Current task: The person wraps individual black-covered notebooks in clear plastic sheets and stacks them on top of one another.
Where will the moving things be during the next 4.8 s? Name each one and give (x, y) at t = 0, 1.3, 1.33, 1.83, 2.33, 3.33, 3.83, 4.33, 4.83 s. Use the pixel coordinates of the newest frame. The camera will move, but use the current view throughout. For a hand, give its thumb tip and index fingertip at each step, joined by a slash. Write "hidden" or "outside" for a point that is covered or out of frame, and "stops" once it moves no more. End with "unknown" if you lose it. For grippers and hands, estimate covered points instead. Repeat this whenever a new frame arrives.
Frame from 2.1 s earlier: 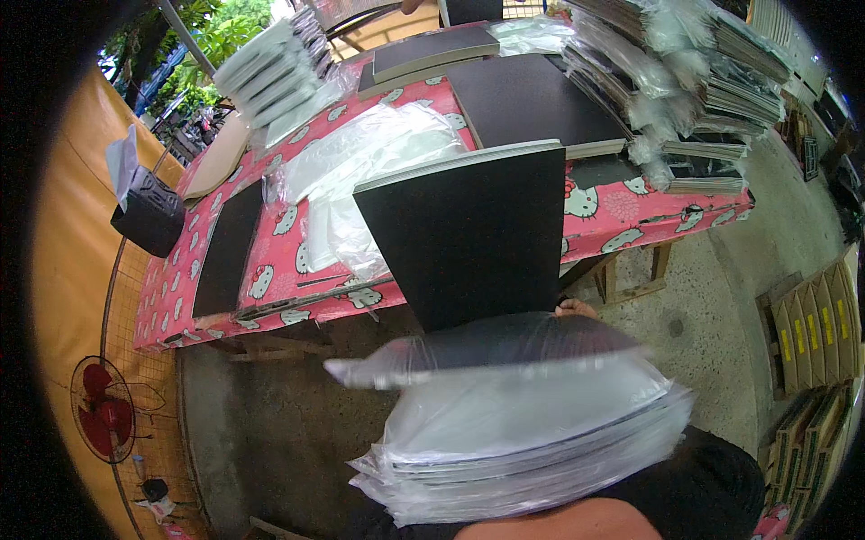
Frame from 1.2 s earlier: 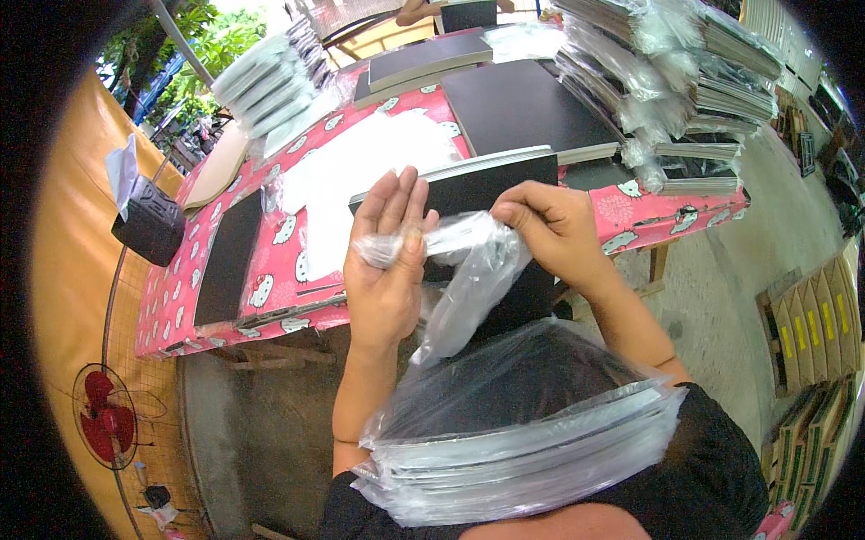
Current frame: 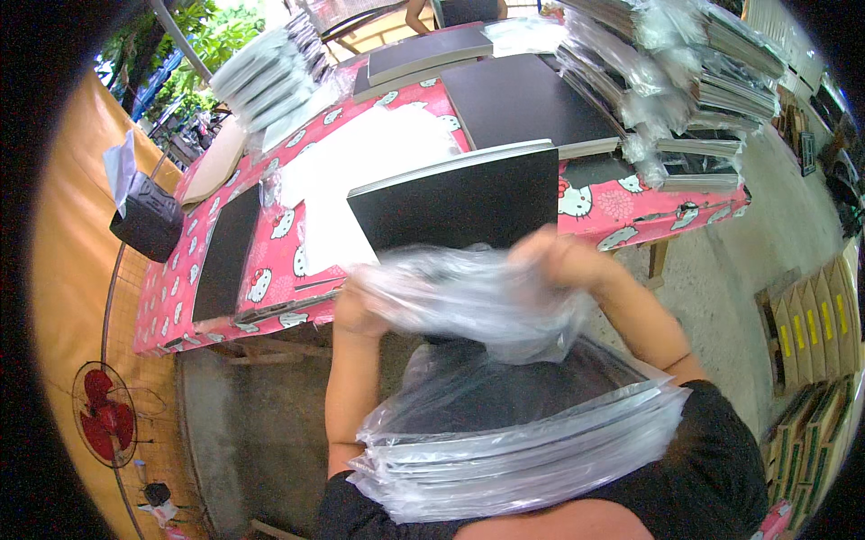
black and white board: (466, 216) (464, 277) (465, 295) (476, 277) (504, 358) (488, 383) stops
clear plastic bag: (473, 297) (459, 289) (460, 297) (475, 282) (501, 359) (488, 383) stops
bunch of clear plastic bags: hidden hidden hidden hidden hidden (333, 126) (372, 84) (416, 133) (422, 219)
left hand: (391, 314)/(431, 297) (352, 275)/(344, 273) (347, 277)/(340, 275) (399, 325)/(403, 320) (396, 337)/(399, 336) (335, 48)/(329, 52) (318, 50)/(309, 49) (333, 120)/(319, 97) (344, 212)/(309, 197)
right hand: (546, 297)/(530, 298) (592, 247)/(578, 197) (593, 256)/(579, 208) (561, 293)/(555, 279) (574, 307)/(573, 309) (326, 122)/(370, 71) (417, 57)/(379, 41) (481, 80)/(481, 76) (503, 155)/(493, 154)

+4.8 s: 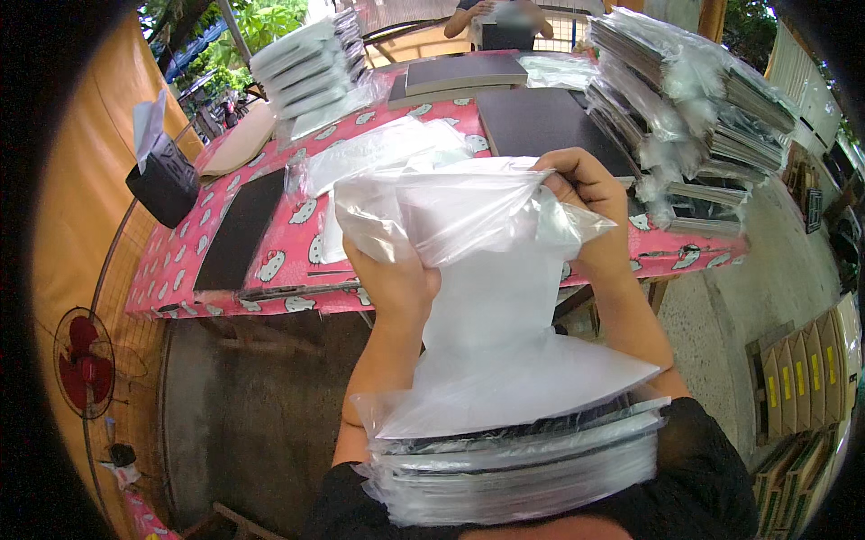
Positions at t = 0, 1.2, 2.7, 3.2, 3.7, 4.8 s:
black and white board: (489, 286) (489, 286) (489, 286) (491, 240) (479, 270) (516, 408)
bunch of clear plastic bags: (466, 216) (510, 277) (503, 314) (454, 321) (428, 366) (481, 273)
left hand: (396, 196)/(360, 178) (489, 314)/(490, 292) (362, 241)/(399, 232) (367, 227)/(378, 222) (349, 286)/(361, 285) (475, 232)/(459, 179)
right hand: (545, 172)/(537, 170) (601, 250)/(599, 250) (564, 306)/(553, 297) (566, 214)/(576, 177) (579, 260)/(574, 246) (517, 218)/(510, 219)

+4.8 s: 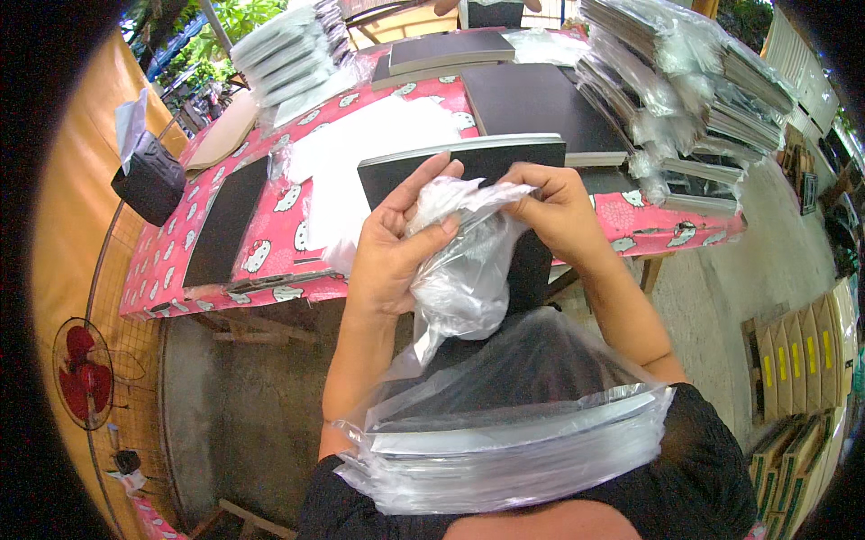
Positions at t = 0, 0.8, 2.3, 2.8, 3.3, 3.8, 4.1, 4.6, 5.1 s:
black and white board: (487, 169) (487, 169) (487, 169) (472, 249) (474, 262) (504, 356) (495, 390) stops
bunch of clear plastic bags: (462, 256) (473, 276) (440, 307) (424, 315) (405, 344) (364, 342) (284, 292) (447, 233) (450, 265)
left hand: (453, 214)/(435, 159) (421, 220)/(432, 221) (366, 241)/(383, 232) (333, 238)/(361, 229) (364, 292)/(372, 289) (331, 322)/(337, 323) (280, 269)/(271, 230) (410, 197)/(416, 179) (378, 229)/(404, 220)
right hand: (499, 197)/(492, 198) (511, 224)/(515, 224) (535, 286)/(519, 278) (559, 204)/(563, 143) (574, 263)/(569, 246) (558, 315)/(556, 311) (565, 248)/(549, 218) (484, 210)/(490, 204) (493, 213)/(499, 213)

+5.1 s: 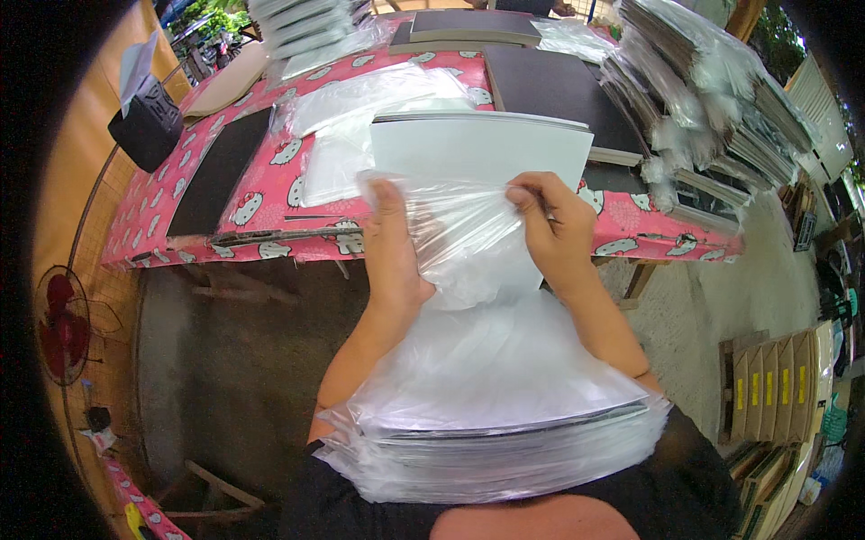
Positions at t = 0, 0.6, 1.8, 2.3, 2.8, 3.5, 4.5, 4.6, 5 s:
black and white board: (480, 169) (480, 169) (480, 169) (480, 169) (480, 169) (491, 229) (511, 354) stops
bunch of clear plastic bags: (459, 236) (467, 238) (460, 259) (436, 248) (464, 262) (382, 290) (318, 276) (396, 233) (470, 199)
left hand: (388, 188)/(415, 183) (447, 195)/(436, 171) (422, 188)/(436, 194) (359, 165)/(396, 162) (392, 223)/(394, 208) (363, 198)/(347, 185) (259, 210)/(255, 170) (373, 163)/(358, 97) (456, 150)/(447, 119)
right hand: (513, 189)/(518, 190) (521, 203)/(523, 212) (514, 266)/(501, 263) (554, 249)/(528, 253) (539, 298)/(528, 292) (609, 231)/(601, 213) (574, 224)/(561, 205) (510, 214)/(502, 162) (521, 163)/(520, 163)

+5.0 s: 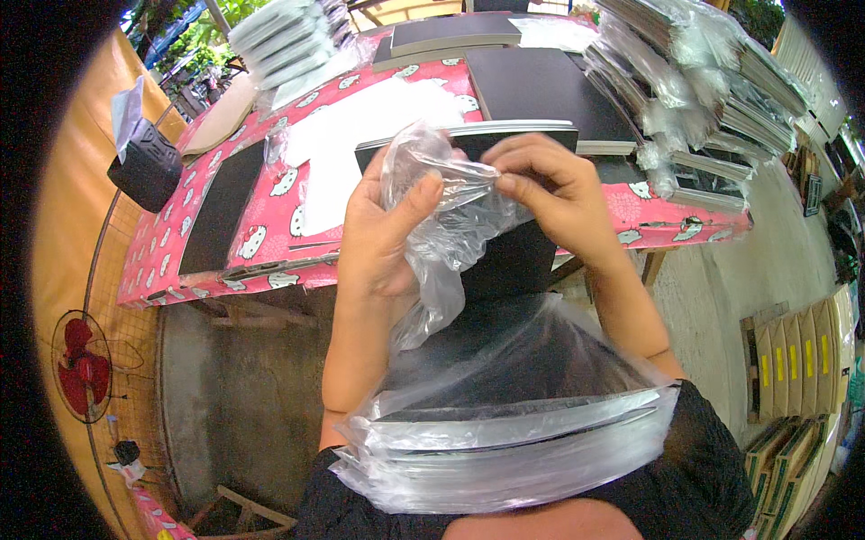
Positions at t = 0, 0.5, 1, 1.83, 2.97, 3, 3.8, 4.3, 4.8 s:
black and white board: (500, 243) (500, 243) (500, 243) (500, 243) (487, 256) (494, 255) (495, 357) stops
bunch of clear plastic bags: (443, 223) (441, 272) (517, 273) (431, 271) (483, 260) (491, 259) (495, 357) stops
bunch of clear plastic bags: hidden hidden hidden hidden hidden hidden (348, 175) (343, 169) (408, 55)
left hand: (430, 172)/(420, 140) (417, 212)/(429, 217) (392, 249)/(420, 246) (331, 236)/(357, 220) (399, 315)/(401, 303) (404, 321)/(406, 310) (382, 162)/(354, 132) (320, 143)/(307, 141) (421, 4)/outside
right hand: (500, 174)/(499, 174) (499, 194)/(500, 193) (561, 228)/(533, 224) (534, 297)/(526, 288) (554, 297)/(550, 288) (551, 302)/(547, 294) (589, 256)/(588, 253) (641, 222)/(638, 212) (400, 58)/(415, 35)

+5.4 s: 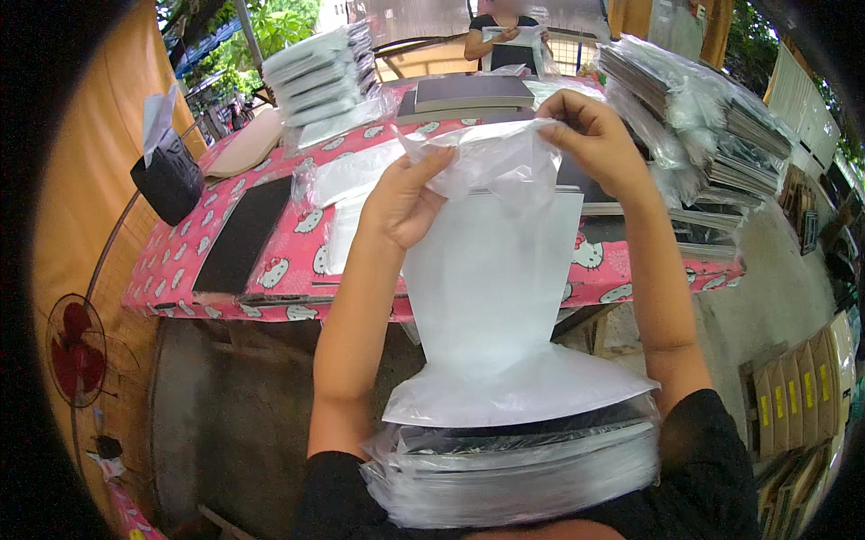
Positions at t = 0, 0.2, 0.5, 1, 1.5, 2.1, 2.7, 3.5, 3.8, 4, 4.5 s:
black and white board: (489, 270) (489, 270) (489, 270) (489, 270) (489, 270) (489, 270) (489, 270) (492, 287) (498, 349) (509, 384) (521, 385)
bunch of clear plastic bags: (489, 159) (495, 158) (496, 172) (502, 170) (514, 211) (512, 292) (469, 317) (472, 282) (498, 349) (509, 384) (353, 392)
left hand: (443, 141)/(442, 132) (443, 139)/(439, 132) (414, 143)/(429, 146) (452, 152)/(442, 143) (489, 221)/(487, 221) (351, 268)/(380, 240) (405, 296)/(433, 262) (371, 238)/(373, 235) (411, 366)/(414, 369) (406, 398)/(410, 400) (285, 375)/(286, 375)
right hand: (545, 129)/(547, 124) (552, 138)/(557, 133) (555, 130)/(555, 129) (576, 125)/(566, 119) (602, 162)/(588, 168) (578, 343)/(561, 338) (573, 318)/(562, 305) (600, 257)/(592, 243) (554, 336)/(552, 330) (553, 348)/(552, 344) (559, 346)/(559, 347)

